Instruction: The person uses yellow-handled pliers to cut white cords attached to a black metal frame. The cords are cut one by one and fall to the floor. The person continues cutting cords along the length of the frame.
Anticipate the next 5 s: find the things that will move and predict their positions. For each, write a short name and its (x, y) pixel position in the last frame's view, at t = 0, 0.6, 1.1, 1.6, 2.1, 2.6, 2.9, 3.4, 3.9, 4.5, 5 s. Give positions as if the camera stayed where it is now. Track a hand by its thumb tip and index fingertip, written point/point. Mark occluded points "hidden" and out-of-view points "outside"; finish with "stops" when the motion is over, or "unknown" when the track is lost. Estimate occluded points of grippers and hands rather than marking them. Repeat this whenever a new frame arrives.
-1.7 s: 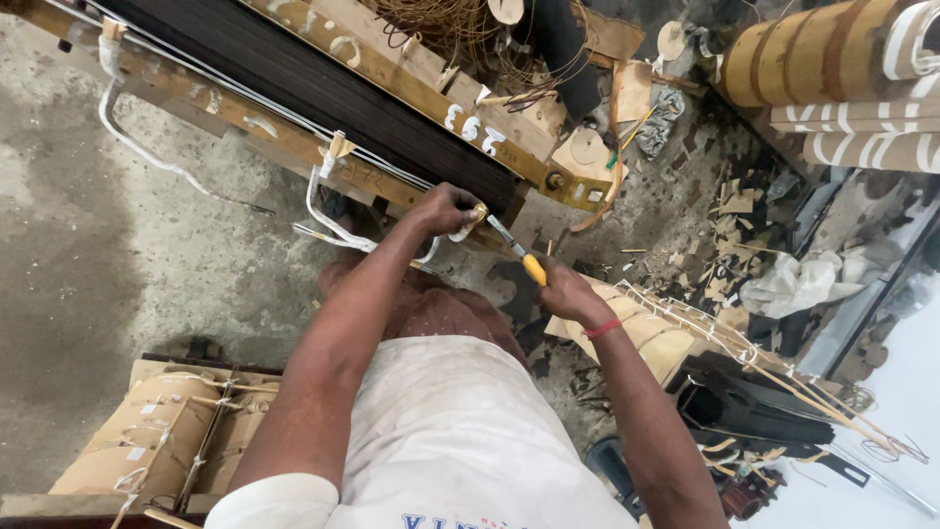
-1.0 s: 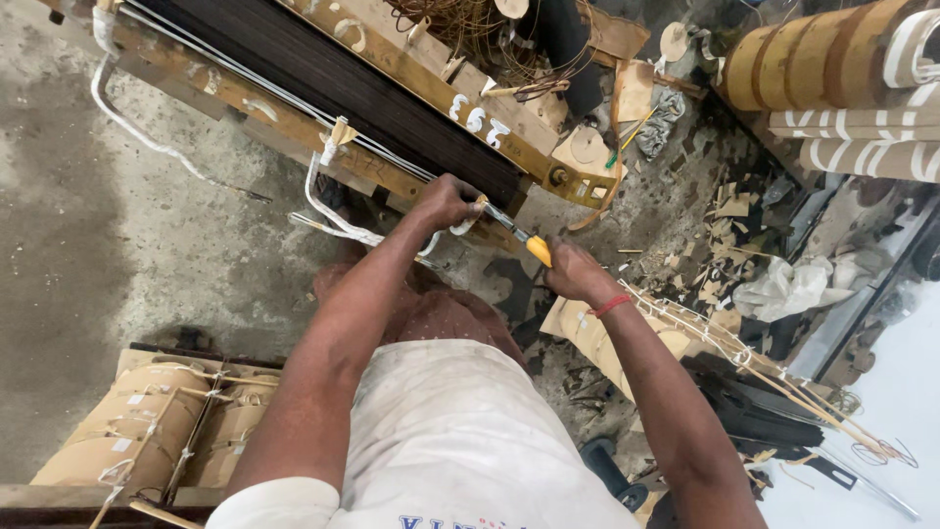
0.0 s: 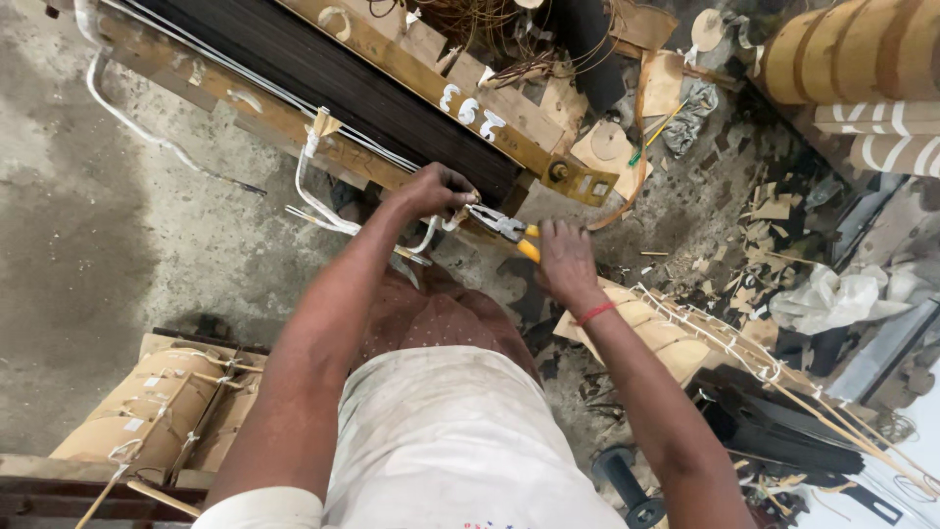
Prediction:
yellow-handled pliers: (523, 235) (523, 206) (520, 255) (498, 285) (451, 290) (477, 303) (476, 288) (454, 271) (405, 287) (408, 169) (400, 168)
left hand: (471, 198)/(470, 197) (481, 187)/(479, 190) (522, 180)/(513, 182) (506, 197)/(494, 191) (482, 195)/(468, 184) (497, 194)/(474, 169) (489, 195)/(469, 179) (487, 195)/(465, 183) (336, 114)/(334, 110) (366, 109)/(367, 92) (367, 105)/(373, 114)
right hand: (543, 261)/(547, 225) (557, 221)/(552, 183) (541, 270)/(552, 243) (491, 319)/(525, 293) (430, 312)/(431, 306) (446, 284)/(442, 284) (440, 269)/(434, 271) (418, 269)/(416, 266) (376, 306)/(383, 300) (395, 210)/(419, 197) (403, 199)/(418, 173)

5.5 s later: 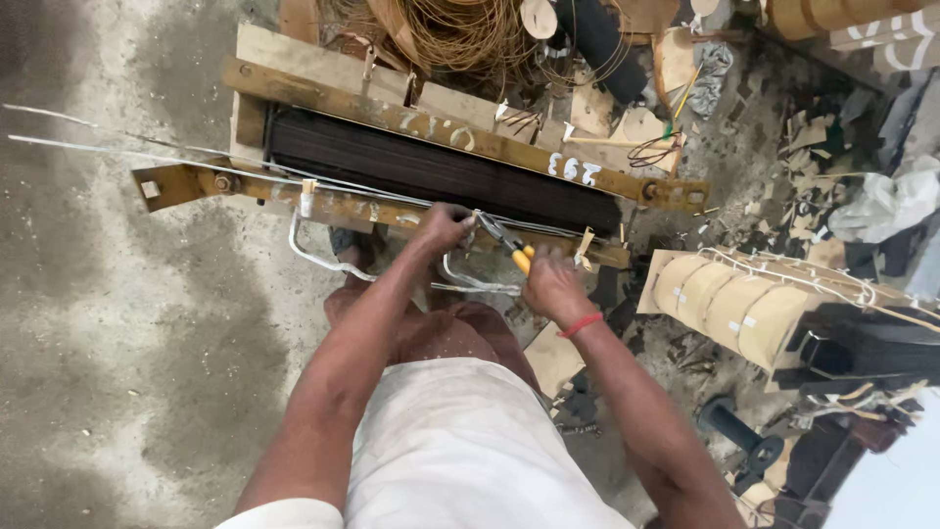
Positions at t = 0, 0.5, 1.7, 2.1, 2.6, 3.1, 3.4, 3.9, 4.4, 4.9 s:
yellow-handled pliers: (519, 253) (488, 240) (539, 212) (529, 194) (519, 251) (551, 292) (440, 291) (382, 238) (374, 210) (381, 208)
left hand: (473, 217)/(470, 218) (471, 213)/(473, 216) (477, 199)/(478, 211) (484, 197)/(485, 206) (497, 182)/(492, 189) (359, 232)/(361, 230) (314, 200)/(311, 191) (315, 189)/(312, 176) (331, 174)/(335, 165) (338, 168)/(349, 166)
right hand: (530, 281)/(542, 256) (490, 264)/(509, 258) (562, 210)/(556, 181) (546, 183)/(546, 168) (539, 269)/(545, 239) (535, 310)/(545, 305) (429, 324)/(437, 315) (381, 265)/(392, 250) (380, 233)/(399, 195) (391, 224)/(397, 204)

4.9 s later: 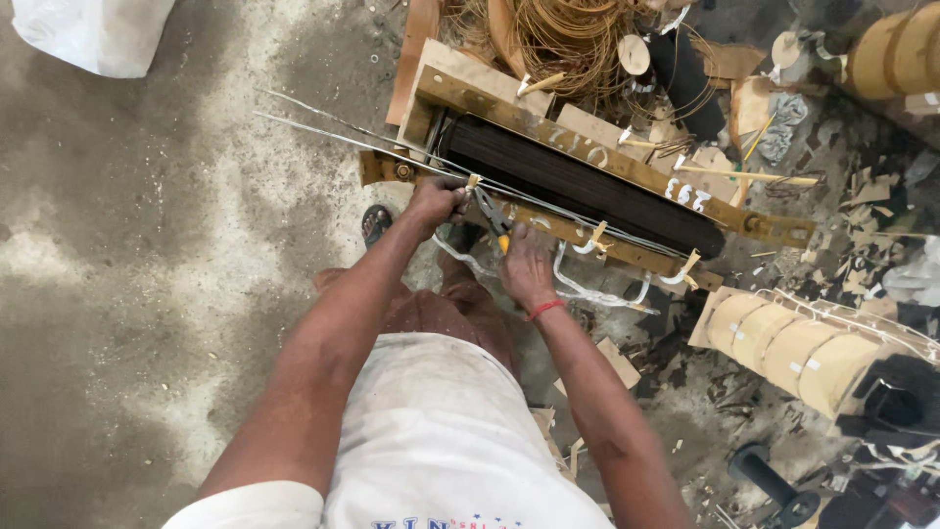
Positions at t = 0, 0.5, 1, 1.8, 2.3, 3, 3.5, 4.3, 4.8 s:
yellow-handled pliers: (502, 234) (537, 275) (523, 288) (520, 289) (524, 265) (507, 241) (501, 236) (542, 223) (542, 212)
left hand: (466, 189)/(473, 188) (466, 200)/(461, 178) (462, 192)/(468, 184) (504, 197)/(504, 200) (451, 214)/(447, 208) (482, 181)/(477, 176) (472, 184)/(469, 177) (478, 216)/(481, 191) (480, 213)/(486, 193)
right hand: (509, 250)/(519, 232) (532, 322)/(528, 296) (510, 311)/(510, 306) (509, 311)/(507, 301) (509, 285)/(509, 281) (504, 269)/(506, 251) (505, 257)/(508, 239) (566, 237)/(559, 208) (557, 233)/(561, 212)

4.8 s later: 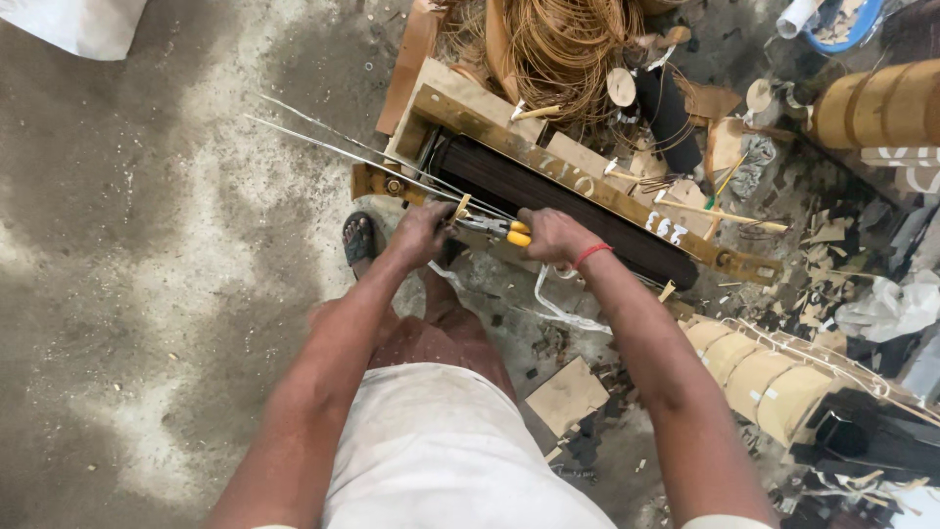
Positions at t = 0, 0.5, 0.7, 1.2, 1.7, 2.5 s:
yellow-handled pliers: (513, 231) (505, 266) (505, 258) (481, 331) (488, 310) (411, 193)
left hand: (450, 228)/(457, 209) (457, 228)/(461, 210) (459, 230)/(464, 211) (400, 292)/(395, 281) (477, 293)/(467, 271) (434, 202)/(422, 210)
right hand: (526, 252)/(531, 231) (515, 274)/(526, 257) (514, 287)/(530, 259) (471, 337)/(480, 344) (472, 321)/(505, 306) (365, 356)/(367, 355)

